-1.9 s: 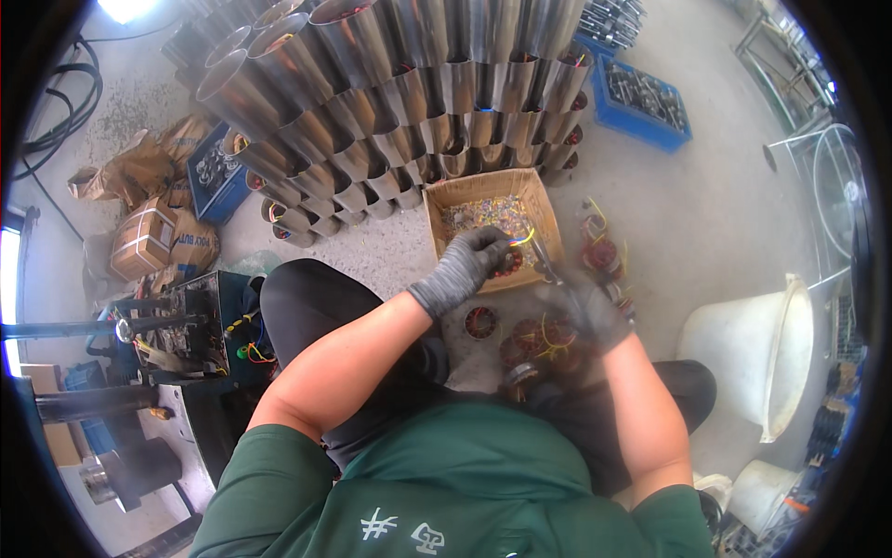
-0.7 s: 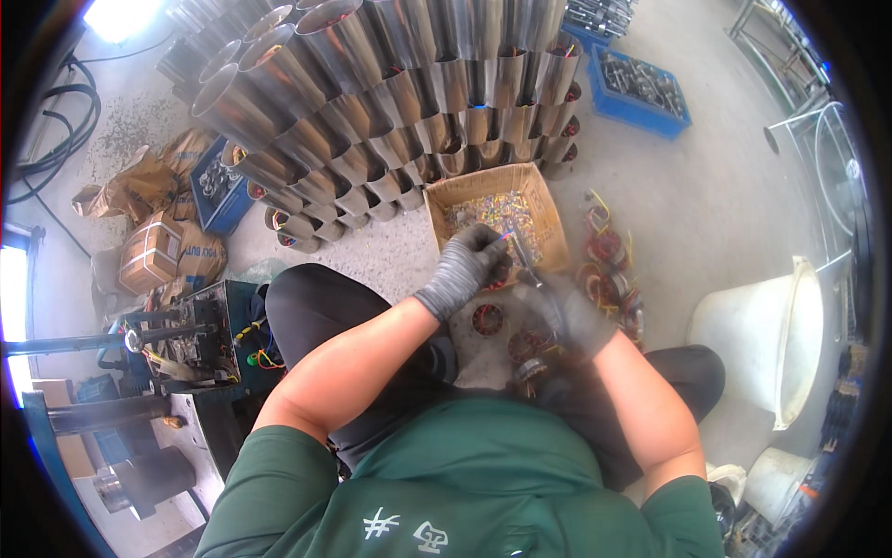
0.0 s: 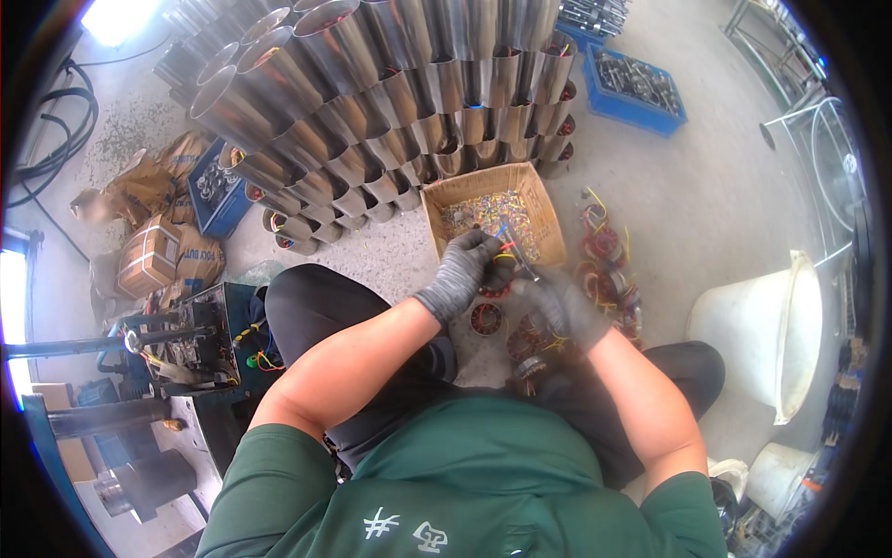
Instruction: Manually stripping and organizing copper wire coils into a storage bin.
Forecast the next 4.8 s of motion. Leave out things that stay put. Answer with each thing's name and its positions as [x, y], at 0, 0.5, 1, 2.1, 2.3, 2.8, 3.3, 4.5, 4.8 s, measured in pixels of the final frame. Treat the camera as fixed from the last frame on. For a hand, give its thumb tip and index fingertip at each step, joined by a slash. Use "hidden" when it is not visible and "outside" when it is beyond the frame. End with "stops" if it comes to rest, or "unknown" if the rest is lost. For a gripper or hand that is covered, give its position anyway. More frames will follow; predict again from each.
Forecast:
metal scissors: [523, 262] [531, 252] [529, 259] [544, 290] [527, 288] [569, 261] [639, 227] hidden hidden
copper coil with colored leads: [493, 282] [489, 270] [497, 278] [284, 402] [292, 417] hidden hidden hidden hidden
copper coil with colored leads: hidden hidden hidden hidden hidden hidden [599, 274] [548, 283] [548, 282]
left hand: [496, 237]/[502, 245] [497, 237]/[501, 244] [508, 248]/[512, 246] [275, 392]/[276, 389] [284, 411]/[281, 406] [269, 346]/[261, 333] [555, 295]/[560, 262] [552, 278]/[553, 252] [553, 273]/[562, 259]
right hand: [521, 274]/[517, 278] [522, 271]/[518, 268] [529, 270]/[522, 273] [550, 307]/[551, 292] [530, 310]/[532, 295] [579, 283]/[580, 267] [616, 266]/[619, 227] [573, 251]/[548, 254] [577, 251]/[549, 250]

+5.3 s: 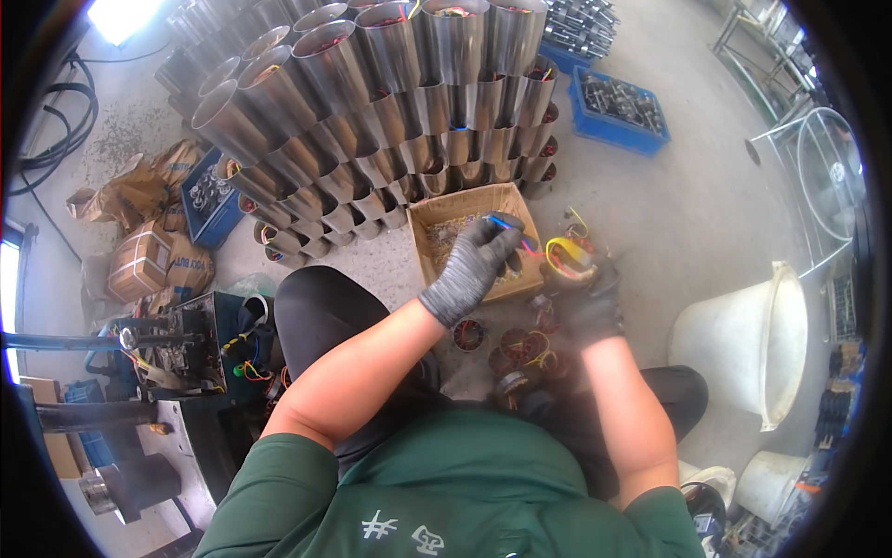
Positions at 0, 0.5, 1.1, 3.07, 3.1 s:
metal scissors: hidden hidden [548, 276] [487, 279] [485, 279]
copper coil with colored leads: [569, 262] [539, 277] [474, 277] [455, 288] [455, 288]
left hand: [515, 231]/[520, 231] [523, 244]/[529, 239] [494, 237]/[498, 245] [457, 249]/[461, 252] [456, 248]/[459, 250]
right hand: [594, 254]/[574, 246] [539, 274]/[536, 257] [543, 275]/[546, 263] [483, 296]/[482, 294] [482, 296]/[480, 296]

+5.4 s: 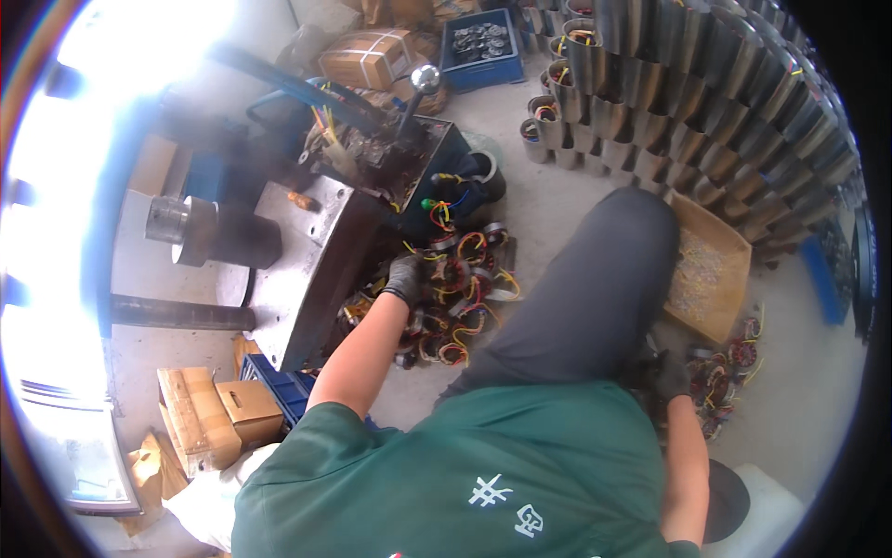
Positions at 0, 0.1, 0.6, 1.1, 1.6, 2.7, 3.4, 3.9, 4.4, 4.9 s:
metal scissors: hidden hidden [790, 349] [785, 371] [786, 370] [789, 383] [796, 396] [781, 374] [755, 363] [730, 353]
copper coil with colored leads: hidden hidden [749, 344] [758, 356] [758, 354] [759, 369] [768, 364] [758, 334] [713, 330] [694, 304]
left hand: [429, 263]/[430, 256] [435, 246]/[430, 242] [749, 261]/[757, 249] [738, 351]/[756, 341] [750, 269]/[752, 260] [736, 277]/[752, 262] [734, 277]/[731, 266] [753, 298]/[748, 304] [741, 312]/[739, 312] [717, 300]/[718, 301]
right hand: [651, 368]/[663, 361] [660, 373]/[670, 367] [767, 348]/[766, 333] [767, 363]/[771, 349] [754, 363]/[765, 358] [764, 372]/[780, 370] [774, 370]/[786, 374] [759, 345]/[775, 345] [711, 348]/[721, 346] [725, 352]/[721, 346]

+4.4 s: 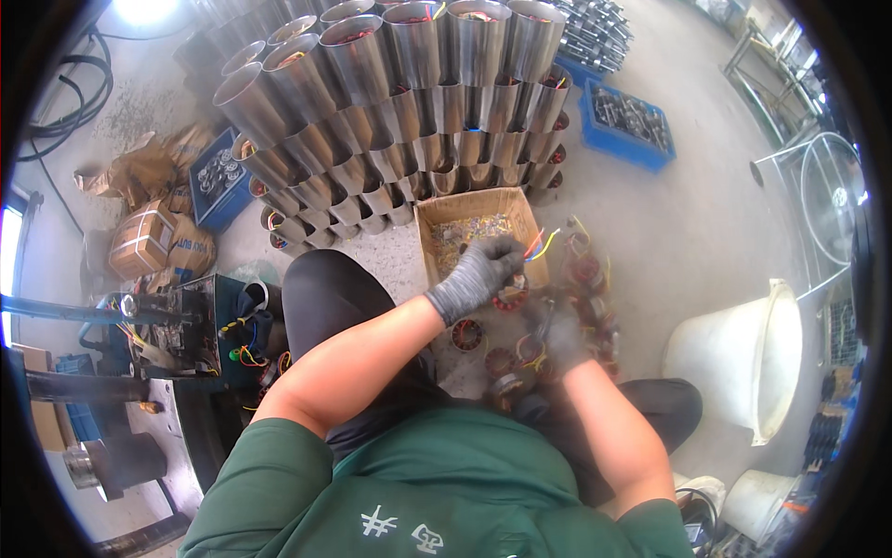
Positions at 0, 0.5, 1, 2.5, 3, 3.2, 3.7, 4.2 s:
metal scissors: [575, 283] [547, 293] [535, 283] [515, 278] [532, 273] [523, 269] [531, 277] hidden
copper coil with colored leads: [509, 293] [478, 285] [471, 271] [475, 284] [472, 288] [471, 284] [477, 289] [358, 176]
left hand: [523, 258]/[525, 257] [497, 265]/[501, 263] [485, 255]/[483, 250] [482, 258]/[479, 255] [484, 258]/[485, 255] [482, 260]/[484, 251] [485, 276]/[490, 271] [309, 171]/[310, 153]
right hand: [530, 300]/[542, 290] [539, 297]/[533, 295] [524, 303]/[526, 292] [517, 302]/[516, 301] [526, 291]/[527, 287] [523, 289]/[524, 286] [525, 295]/[523, 292] [572, 292]/[581, 286]

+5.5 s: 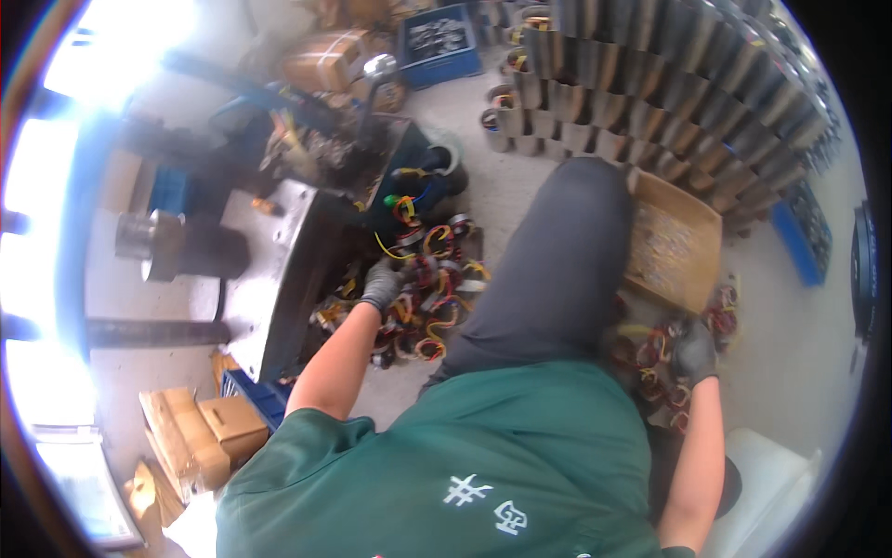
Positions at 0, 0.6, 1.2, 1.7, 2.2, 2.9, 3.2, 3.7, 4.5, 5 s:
metal scissors: hidden [769, 321] [740, 321] [724, 316] [720, 310] [713, 302] [688, 292] [690, 285] [694, 288] [712, 308]
copper coil with colored leads: hidden [728, 297] [702, 308] [700, 296] [686, 302] [664, 278] [661, 275] [656, 260] [637, 268] [650, 249]
left hand: [410, 267]/[405, 261] [722, 283]/[726, 243] [704, 291]/[713, 282] [718, 260]/[714, 256] [713, 277]/[719, 273] [692, 262]/[692, 266] [682, 256]/[682, 259] [670, 240]/[674, 241] [655, 271]/[656, 269] [664, 235]/[669, 228]
right hand: [677, 343]/[685, 330] [735, 309]/[745, 303] [701, 316]/[716, 315] [704, 306]/[705, 305] [693, 298]/[695, 299] [705, 299]/[706, 295] [671, 302]/[677, 289] [673, 299]/[674, 295] [696, 290]/[688, 287] [699, 308]/[697, 308]

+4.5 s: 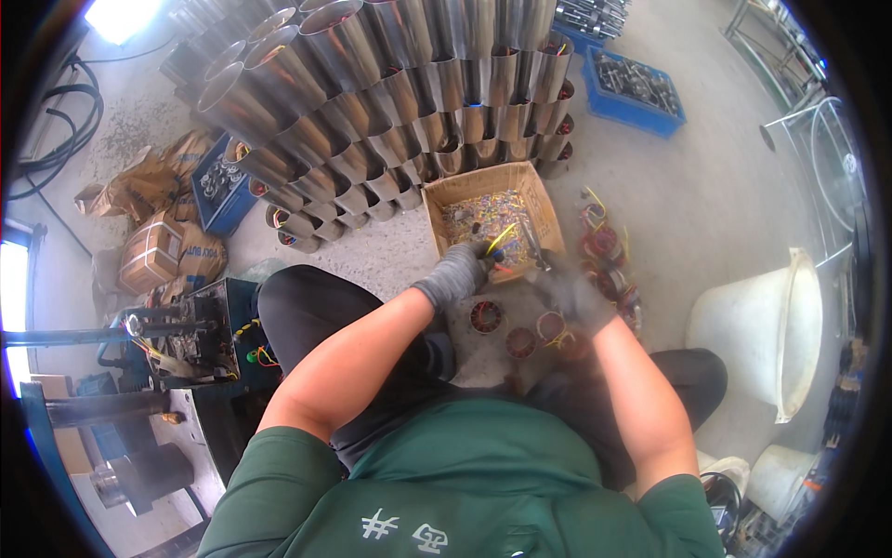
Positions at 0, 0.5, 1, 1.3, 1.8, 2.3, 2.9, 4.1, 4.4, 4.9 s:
metal scissors: [538, 252] [583, 244] hidden hidden hidden hidden [644, 201] [531, 252] [530, 254] [544, 243]
copper coil with colored leads: [477, 272] [467, 254] [228, 268] [292, 378] [315, 425] hidden hidden hidden hidden hidden
copper coil with colored leads: hidden hidden hidden hidden hidden hidden [588, 272] [487, 266] [484, 264] [477, 263]
left hand: [494, 263]/[497, 258] [471, 232]/[474, 220] [202, 270]/[202, 251] [268, 368]/[271, 366] [309, 410]/[308, 411] [253, 338]/[244, 327] [564, 271]/[575, 253] [501, 244]/[499, 245] [504, 248]/[500, 249] [495, 244]/[491, 246]
right hand: [539, 256]/[533, 255] [569, 254]/[569, 255] [589, 283]/[597, 270] [571, 345]/[567, 335] [564, 346]/[560, 331] [574, 303]/[580, 289] [619, 228]/[616, 222] [542, 272]/[530, 265] [535, 270]/[527, 266] [544, 250]/[542, 249]

